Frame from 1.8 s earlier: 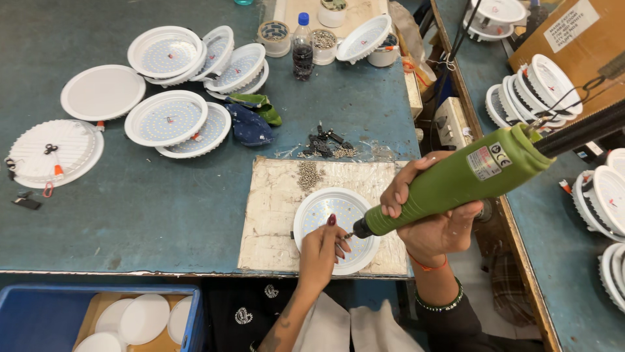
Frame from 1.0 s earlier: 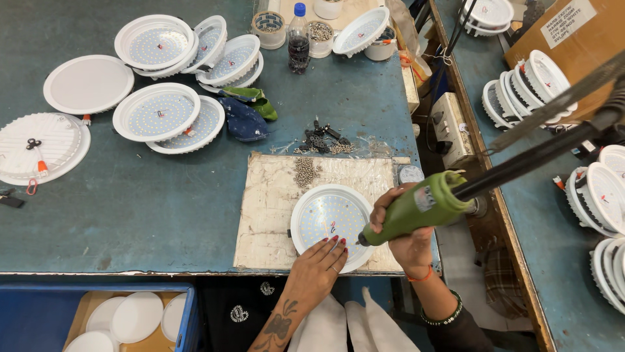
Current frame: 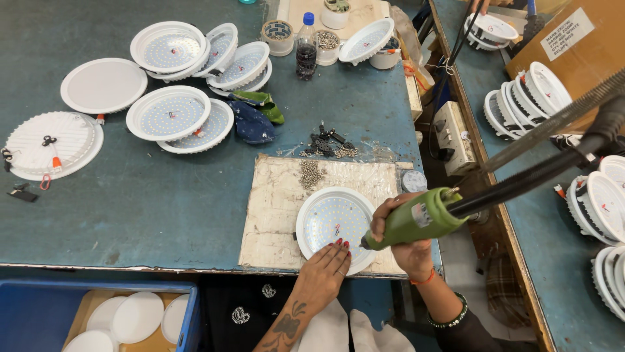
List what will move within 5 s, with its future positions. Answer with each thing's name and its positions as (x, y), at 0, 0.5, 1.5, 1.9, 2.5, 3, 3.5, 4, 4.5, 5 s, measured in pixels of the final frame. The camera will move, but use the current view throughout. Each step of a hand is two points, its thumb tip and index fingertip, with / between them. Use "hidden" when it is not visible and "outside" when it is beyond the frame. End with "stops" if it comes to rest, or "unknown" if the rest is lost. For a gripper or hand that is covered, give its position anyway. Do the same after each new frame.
green electric screwdriver: (414, 220) (401, 221) (465, 208) (475, 198) (479, 180) (475, 169) (475, 172) (478, 172) (434, 174) (411, 168)
left hand: (341, 271)/(346, 254) (340, 271)/(346, 255) (340, 269)/(346, 257) (341, 270)/(346, 256) (342, 238)/(342, 229) (343, 228)/(344, 220) (369, 216)/(364, 214) (278, 191)/(277, 178) (274, 197)/(275, 183) (310, 207)/(305, 197)
right hand: (424, 243)/(394, 207) (406, 244)/(374, 211) (494, 233)/(449, 191) (504, 219)/(459, 179) (508, 203)/(460, 167) (497, 188)/(454, 156) (498, 194)/(454, 159) (498, 193)/(456, 158) (442, 194)/(417, 157) (413, 187)/(397, 152)

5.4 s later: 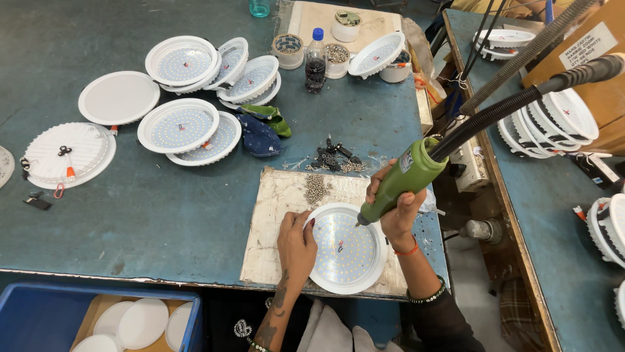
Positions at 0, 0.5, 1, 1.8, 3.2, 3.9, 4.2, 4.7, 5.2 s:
green electric screwdriver: (402, 182) (414, 186) (357, 192) (363, 199) (422, 197) (515, 132) stops
left hand: (309, 223)/(309, 212) (308, 222)/(307, 212) (308, 223)/(309, 211) (308, 224)/(308, 213) (308, 226)/(308, 214) (333, 242)/(311, 220) (336, 248)/(311, 221) (335, 247)/(310, 220) (331, 244)/(309, 220)
right hand: (413, 197)/(391, 162) (425, 206)/(405, 167) (370, 214)/(353, 174) (375, 210)/(355, 172) (434, 205)/(411, 162) (363, 257)/(373, 233) (361, 255)/(369, 236) (359, 254)/(368, 235) (355, 258)/(371, 238)

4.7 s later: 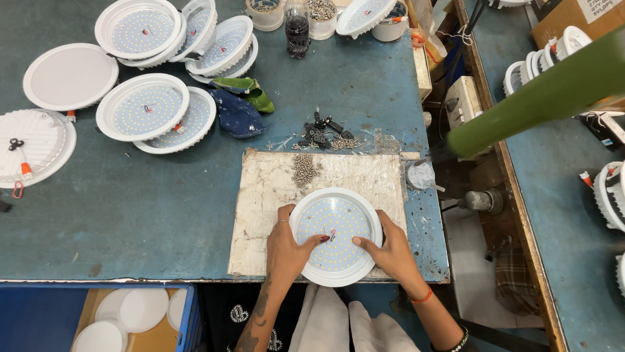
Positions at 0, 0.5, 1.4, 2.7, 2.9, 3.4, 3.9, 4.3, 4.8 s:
green electric screwdriver: (542, 100) (542, 100) (542, 100) (542, 100) (542, 100) (542, 100) (542, 100) (542, 100) (489, 225)
round white LED light housing: (335, 236) (335, 237) (327, 243) (326, 241) (326, 242) (323, 242) (325, 242) stops
left hand: (327, 236)/(298, 208) (322, 232)/(297, 208) (307, 245)/(286, 224) (304, 235)/(293, 221) (304, 234)/(293, 220) (298, 234)/(294, 215) (305, 236)/(294, 217) (306, 236)/(294, 217) (302, 233)/(286, 215)
right hand: (352, 241)/(362, 219) (348, 246)/(365, 223) (348, 242)/(367, 220) (333, 256)/(367, 207) (332, 256)/(366, 207) (332, 258)/(360, 208) (371, 215)/(402, 186) (474, 167)/(517, 139) (451, 206)/(453, 200)

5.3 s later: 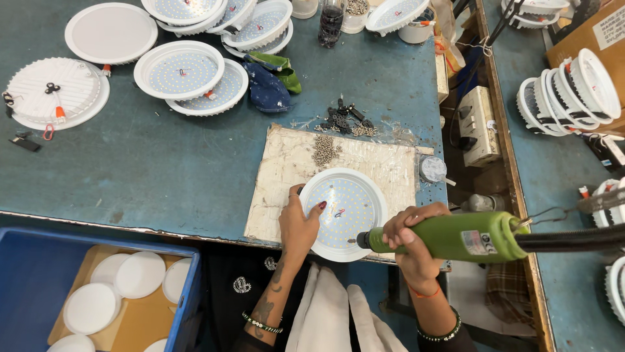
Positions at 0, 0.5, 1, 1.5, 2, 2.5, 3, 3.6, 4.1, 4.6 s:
green electric screwdriver: (447, 238) (443, 251) (430, 211) (476, 226) (508, 206) (495, 174) (446, 175) (434, 173) (468, 171) (467, 172)
right hand: (405, 231)/(415, 222) (389, 248)/(405, 233) (386, 229)/(394, 211) (431, 238)/(440, 218) (468, 207)/(476, 193) (526, 199)/(466, 159) (474, 199)/(426, 159) (462, 194)/(415, 160) (504, 195)/(445, 159) (503, 194)/(446, 160)

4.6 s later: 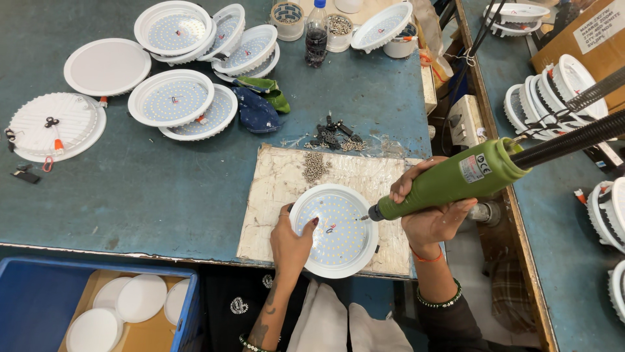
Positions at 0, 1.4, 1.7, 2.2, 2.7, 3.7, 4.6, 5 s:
green electric screwdriver: (449, 181) (538, 110) (538, 110) (538, 110) (538, 110) (538, 110) (520, 146) (450, 233)
left hand: (314, 220)/(298, 206) (317, 221)/(307, 212) (320, 222)/(309, 212) (324, 239)/(305, 212) stops
right hand: (478, 203)/(425, 171) (350, 239)/(373, 203) (347, 238)/(361, 207) (351, 233)/(360, 207) (351, 232)/(359, 205) (524, 158)/(542, 147) (566, 165)/(487, 146) (479, 254)/(421, 219)

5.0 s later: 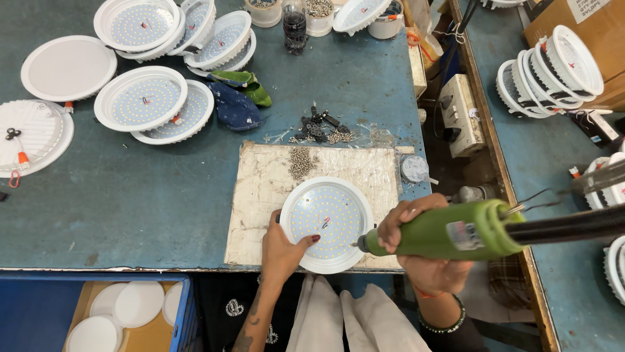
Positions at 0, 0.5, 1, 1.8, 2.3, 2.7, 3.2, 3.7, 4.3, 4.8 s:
green electric screwdriver: (441, 234) (421, 236) (399, 255) (388, 255) (386, 256) (388, 252) (419, 239) (476, 172) (489, 181) (495, 187)
left hand: (317, 238)/(292, 213) (316, 239)/(293, 215) (315, 239)/(291, 215) (316, 241)/(290, 217) (316, 241)/(290, 217) (316, 242)/(290, 219) (316, 242)/(291, 218) (318, 243)/(288, 218) (366, 295)/(344, 230) (343, 281)/(344, 235)
right hand: (473, 260)/(410, 220) (442, 263)/(394, 223) (410, 292)/(369, 239) (402, 294)/(356, 249) (399, 299)/(354, 252) (403, 295)/(356, 249) (439, 277)/(384, 237) (495, 203)/(451, 157) (494, 205)/(460, 163) (501, 208)/(462, 161)

